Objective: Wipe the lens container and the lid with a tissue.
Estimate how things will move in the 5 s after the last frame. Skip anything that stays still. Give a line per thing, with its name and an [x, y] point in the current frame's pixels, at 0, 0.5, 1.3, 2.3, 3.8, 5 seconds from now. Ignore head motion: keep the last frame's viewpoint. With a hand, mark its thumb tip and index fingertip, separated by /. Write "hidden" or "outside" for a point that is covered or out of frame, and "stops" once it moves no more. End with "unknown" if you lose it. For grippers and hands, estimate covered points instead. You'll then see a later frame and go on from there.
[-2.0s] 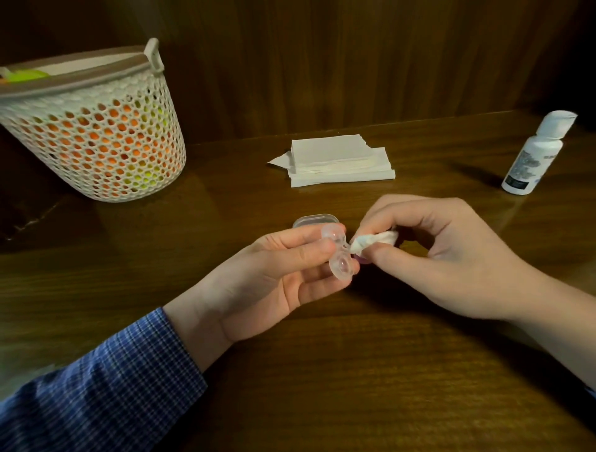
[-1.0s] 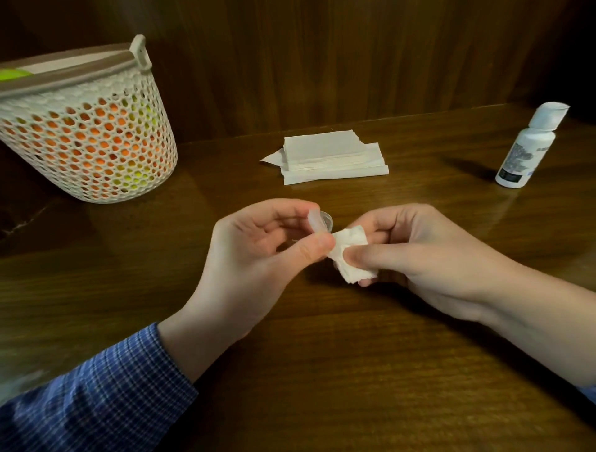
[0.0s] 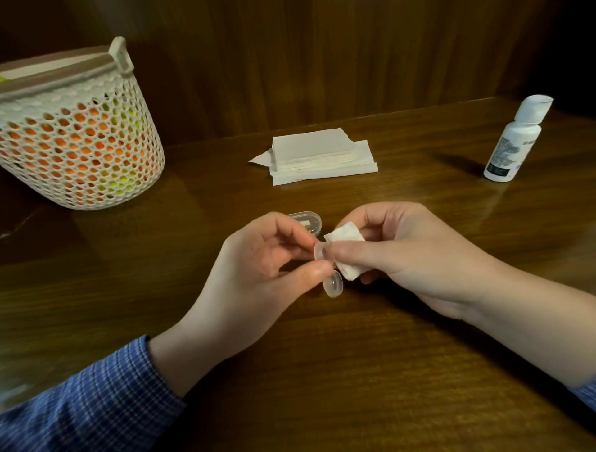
clear double-well lens container: [329, 270] [326, 289] [316, 294] [309, 287] hidden hidden
small folded white tissue: [348, 250] [353, 255] [354, 278] [372, 243] [393, 227] [391, 219]
left hand: [324, 271]/[321, 246] [326, 297]/[330, 248] [331, 304]/[319, 292] [309, 293]/[320, 278] [377, 255]/[380, 222] [362, 249]/[378, 241]
right hand: [320, 254]/[323, 245] [340, 261]/[325, 264] [341, 291]/[346, 306] [362, 248]/[349, 238] [374, 241]/[370, 236] [365, 233]/[368, 231]

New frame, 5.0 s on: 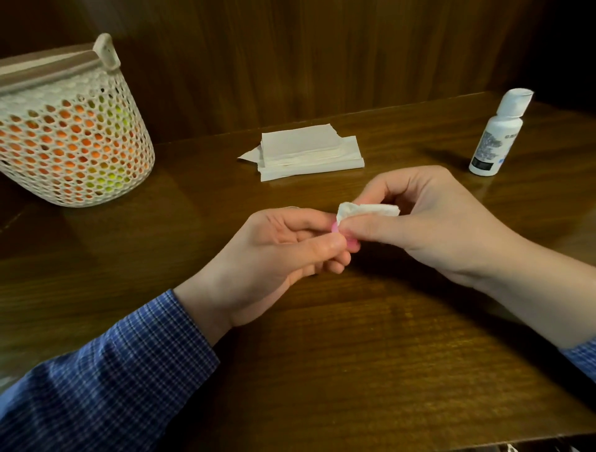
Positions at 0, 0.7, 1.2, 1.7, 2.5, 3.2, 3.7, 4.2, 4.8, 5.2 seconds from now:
small folded white tissue: [365, 212] [353, 219] [355, 214] [348, 230] [351, 202] [370, 194] [391, 166] [383, 175] [369, 191] [354, 217]
round pink lid: [346, 238] [326, 218] [330, 228] [333, 239] [327, 209] [349, 226] [387, 277] [367, 279] stops
round pink lid: hidden hidden hidden hidden hidden hidden hidden hidden [328, 244] [324, 225]
left hand: [339, 242]/[355, 234] [327, 230]/[338, 212] [325, 229]/[340, 222] [334, 226]/[355, 242] [325, 219]/[339, 217] [357, 249]/[355, 222] [389, 286]/[404, 253] [386, 285]/[376, 246] [339, 239]/[331, 224] [334, 233]/[334, 218]
right hand: [339, 226]/[343, 224] [347, 229]/[326, 229] [346, 228]/[327, 224] [345, 228]/[332, 224] [341, 217]/[324, 211] [367, 199]/[353, 190] [387, 170]/[379, 169] [376, 180]/[370, 176] [361, 196]/[354, 188] [344, 225]/[330, 221]

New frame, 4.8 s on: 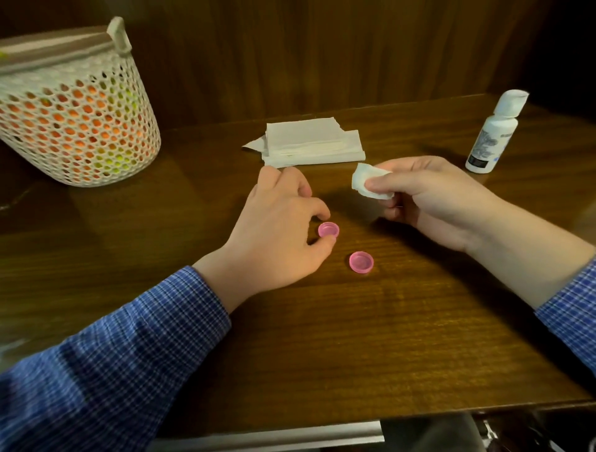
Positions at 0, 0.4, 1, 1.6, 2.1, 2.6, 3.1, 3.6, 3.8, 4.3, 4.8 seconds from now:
small folded white tissue: [371, 181] [355, 203] [372, 169] [359, 198] [383, 155] [357, 198] [365, 200] [367, 191] [367, 217] [367, 210] [365, 195]
round pink lid: [329, 230] [327, 211] [341, 193] [335, 202] [340, 195] [341, 207] [339, 200] [340, 195] [344, 220] [344, 216] [341, 199]
left hand: [340, 225]/[333, 211] [336, 218]/[337, 204] [339, 204]/[348, 183] [343, 218]/[345, 189] [338, 196]/[357, 198] [339, 191]/[356, 210] [344, 213]/[345, 189] [343, 208]/[346, 193] [344, 205]/[360, 223] [343, 202]/[357, 219] [344, 214]/[343, 178]
right hand: [363, 185]/[357, 178] [346, 210]/[333, 206] [359, 185]/[363, 174] [348, 208]/[333, 214] [376, 166]/[369, 167] [359, 201]/[337, 195] [353, 209]/[337, 219] [355, 214]/[341, 212] [361, 224]/[340, 222] [350, 212]/[335, 213] [361, 205]/[335, 206]

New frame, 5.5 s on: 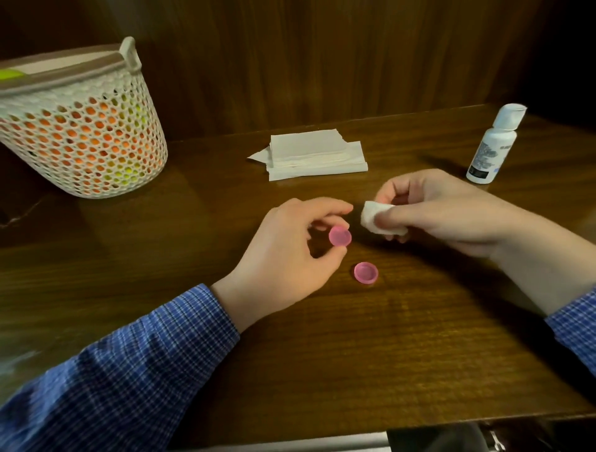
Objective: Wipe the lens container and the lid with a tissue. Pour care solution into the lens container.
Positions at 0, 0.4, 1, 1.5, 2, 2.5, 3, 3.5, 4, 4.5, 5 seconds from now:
small folded white tissue: [380, 217] [376, 236] [363, 216] [267, 160] [251, 185] stops
round pink lid: [365, 273] [363, 273] [356, 242] [357, 242] [357, 242] [357, 242] [357, 242] hidden hidden hidden hidden
round pink lid: [340, 237] [336, 250] [334, 246] [335, 246] [335, 246] [335, 246] [335, 246] hidden hidden hidden hidden
white care solution bottle: [494, 146] [494, 146] [494, 146] [494, 146] [494, 146] [486, 148] [428, 170] [291, 233] [299, 227] [322, 190] [312, 214]
left hand: [345, 245]/[350, 199] [347, 251]/[348, 192] [345, 245]/[345, 187] [234, 161]/[224, 139] [391, 148]/[387, 124] [507, 126]/[517, 91] [441, 114]/[446, 123] [287, 170]/[293, 208] [269, 141]/[281, 190] [270, 202]/[300, 206] [265, 265]/[268, 211]
right hand: [373, 225]/[368, 220] [364, 275]/[351, 242] [344, 246]/[340, 210] [266, 160]/[267, 147] [499, 163]/[532, 149] [461, 163]/[473, 156] [388, 188]/[401, 176] [252, 255]/[263, 244] [254, 257]/[271, 242] [331, 182]/[305, 178] [313, 199]/[301, 207]

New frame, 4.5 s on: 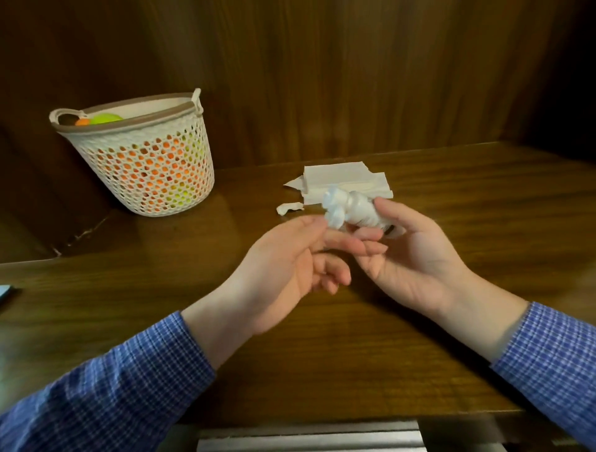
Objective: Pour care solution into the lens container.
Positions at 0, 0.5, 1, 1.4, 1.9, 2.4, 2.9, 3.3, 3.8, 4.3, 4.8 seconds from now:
white care solution bottle: [361, 211] [351, 231] [363, 214] [350, 231] [341, 230] stops
left hand: [323, 218]/[345, 223] [307, 275]/[311, 229] [308, 277]/[305, 236] [314, 287]/[311, 242] [312, 286]/[311, 244] [308, 284]/[305, 246] stops
right hand: [371, 203]/[346, 201] [356, 217]/[340, 226] [367, 195]/[345, 211] [338, 210]/[338, 222] [321, 221]/[323, 228] [324, 232]/[320, 238] stops

